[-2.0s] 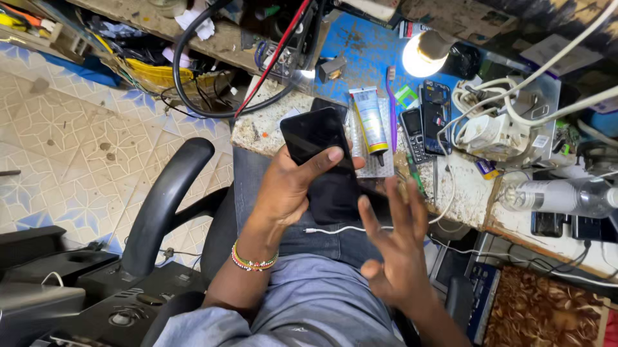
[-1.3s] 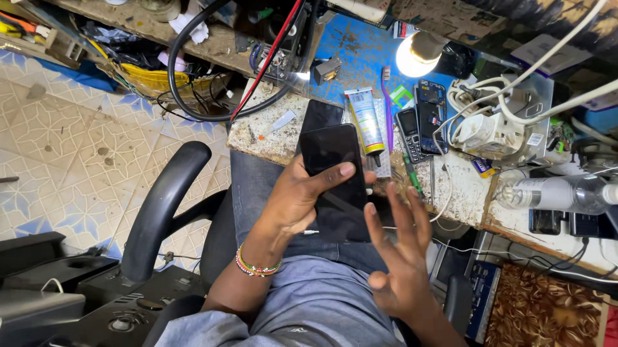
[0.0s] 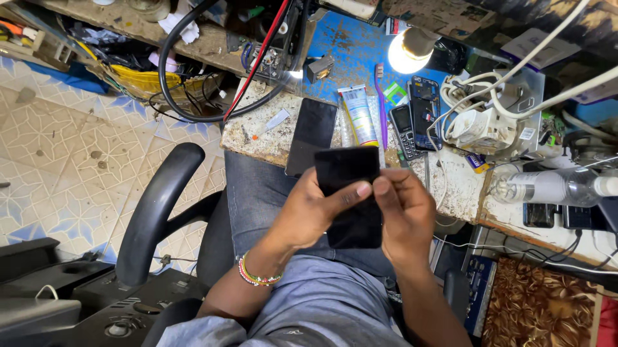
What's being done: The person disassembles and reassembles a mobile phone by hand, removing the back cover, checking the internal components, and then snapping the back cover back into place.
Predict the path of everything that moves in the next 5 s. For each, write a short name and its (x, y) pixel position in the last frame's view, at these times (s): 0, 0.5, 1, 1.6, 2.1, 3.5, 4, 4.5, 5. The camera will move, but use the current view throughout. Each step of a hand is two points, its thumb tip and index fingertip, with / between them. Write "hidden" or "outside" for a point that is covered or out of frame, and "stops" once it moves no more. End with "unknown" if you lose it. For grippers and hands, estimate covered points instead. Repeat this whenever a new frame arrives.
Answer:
black Samsung smartphone: (350, 197) (320, 174) (319, 173) (317, 167) (311, 163) (322, 174) (350, 202) (360, 195) (376, 213)
left hand: (368, 191)/(367, 173) (332, 157)/(328, 149) (326, 153)/(328, 144) (323, 147)/(323, 138) (315, 142)/(320, 134) (340, 153)/(340, 145) (375, 200)/(374, 179) (379, 213)/(381, 200) (380, 226)/(388, 206)
right hand: (383, 182)/(376, 175) (366, 224)/(350, 211) (395, 218)/(384, 218) (357, 230)/(369, 211) (383, 211)/(367, 204) (402, 198)/(393, 205) (385, 176)/(387, 155) (422, 205)/(420, 189) (392, 217)/(395, 201)

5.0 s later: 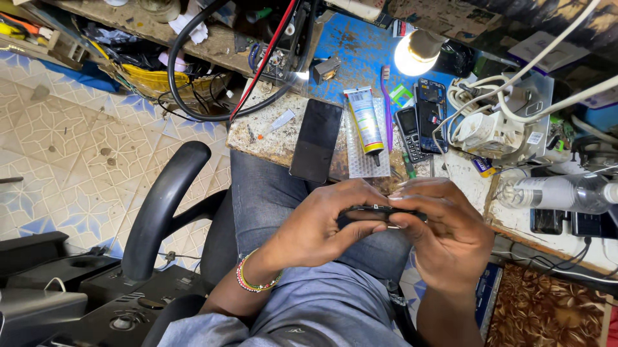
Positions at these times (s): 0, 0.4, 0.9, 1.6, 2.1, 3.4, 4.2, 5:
black Samsung smartphone: (380, 213) (375, 224) (370, 224) (358, 173) (374, 184) (389, 206) stops
left hand: (384, 226)/(392, 206) (383, 232)/(382, 222) (381, 234)/(383, 220) (337, 159)/(383, 149) (374, 203)/(386, 174) (384, 220)/(402, 208) (385, 221)/(407, 204) (381, 216)/(398, 205)
right hand: (396, 217)/(400, 202) (375, 231)/(371, 207) (380, 233)/(373, 213) (338, 240)/(349, 222) (417, 203)/(418, 167) (409, 208)/(416, 198) (411, 211)/(415, 200) (406, 213)/(407, 187)

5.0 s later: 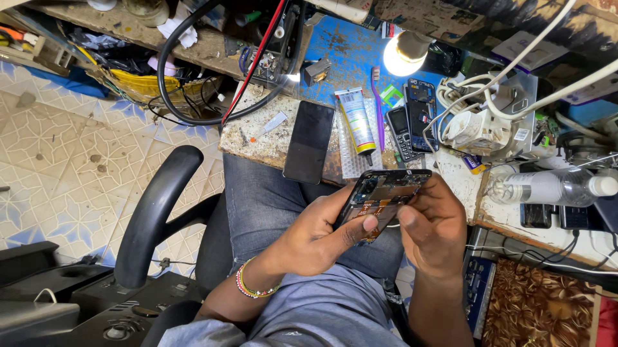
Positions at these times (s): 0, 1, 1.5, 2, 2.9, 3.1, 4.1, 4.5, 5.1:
black Samsung smartphone: (380, 201) (390, 236) (391, 253) (392, 259) (390, 240) (390, 240) (376, 186) (358, 180) (356, 187)
left hand: (374, 215)/(391, 203) (374, 251)/(409, 221) (356, 261)/(408, 235) (355, 259)/(410, 243) (365, 250)/(408, 226) (362, 251)/(409, 227) (366, 200)/(384, 172) (321, 150)/(383, 154) (327, 162)/(379, 153)
right hand: (398, 211)/(399, 185) (407, 251)/(407, 226) (407, 258)/(408, 235) (403, 264)/(406, 238) (404, 245)/(402, 228) (406, 246)/(406, 228) (388, 181)/(393, 165) (453, 305)/(412, 284) (454, 324)/(428, 321)

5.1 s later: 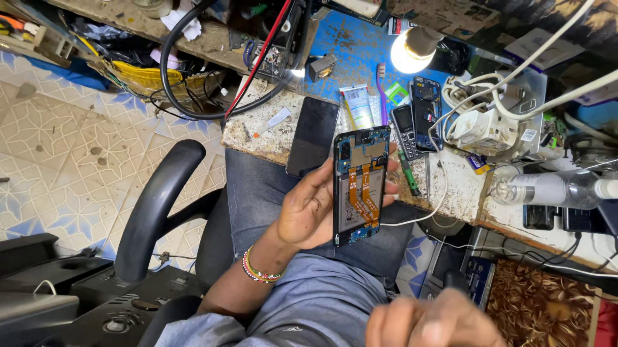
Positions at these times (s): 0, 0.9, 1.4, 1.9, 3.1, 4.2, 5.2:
left hand: (332, 159)/(384, 150) (352, 178)/(364, 138) (359, 164)/(362, 139) (357, 165)/(364, 144) (360, 166)/(366, 146) (361, 165)/(368, 146) (359, 155)/(364, 136)
right hand: (460, 326)/(434, 323) (366, 211)/(395, 182) (375, 198)/(402, 161) (375, 201)/(402, 164) (374, 202)/(400, 168) (375, 201)/(401, 168) (410, 181)/(430, 160)

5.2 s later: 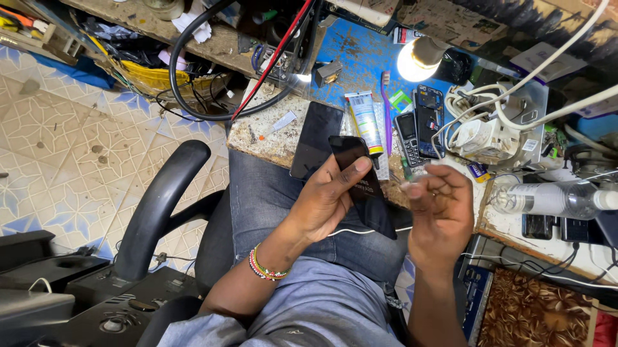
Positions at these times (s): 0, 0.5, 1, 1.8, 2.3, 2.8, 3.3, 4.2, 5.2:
black Samsung smartphone: (362, 185) (360, 172) (352, 186) (357, 217) (359, 221) (362, 214) (345, 183) (351, 177) (339, 171)
left hand: (367, 160)/(371, 142) (345, 150)/(356, 137) (361, 164)/(371, 142) (371, 192)/(382, 182) (370, 196)/(385, 180) (382, 197)/(385, 178) (349, 144)/(358, 136) (315, 137)/(368, 118) (305, 129)/(358, 113)
right hand: (416, 187)/(435, 167) (386, 200)/(372, 202) (376, 217)/(360, 219) (392, 212)/(395, 189) (395, 218)/(397, 191) (397, 195)/(398, 186) (400, 208)/(353, 208) (369, 218)/(348, 219) (379, 220)/(370, 209)

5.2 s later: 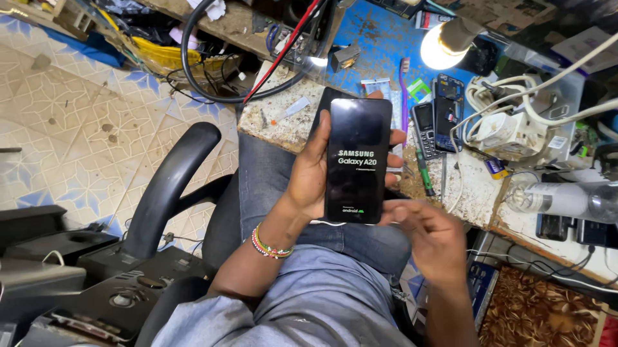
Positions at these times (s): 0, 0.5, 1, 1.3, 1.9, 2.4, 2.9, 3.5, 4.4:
left hand: (325, 115)/(382, 101) (334, 122)/(390, 108) (323, 114)/(380, 109) (319, 113)/(385, 120) (318, 117)/(359, 95) (330, 116)/(375, 118) (335, 122)/(376, 122) (325, 123)/(373, 123) (327, 123)/(391, 144)
right hand: (395, 213)/(386, 202) (354, 214)/(364, 227) (380, 215)/(394, 193) (353, 227)/(387, 184) (350, 225)/(383, 180) (365, 210)/(352, 196) (359, 212)/(353, 200) (384, 211)/(368, 187) (353, 220)/(360, 210)

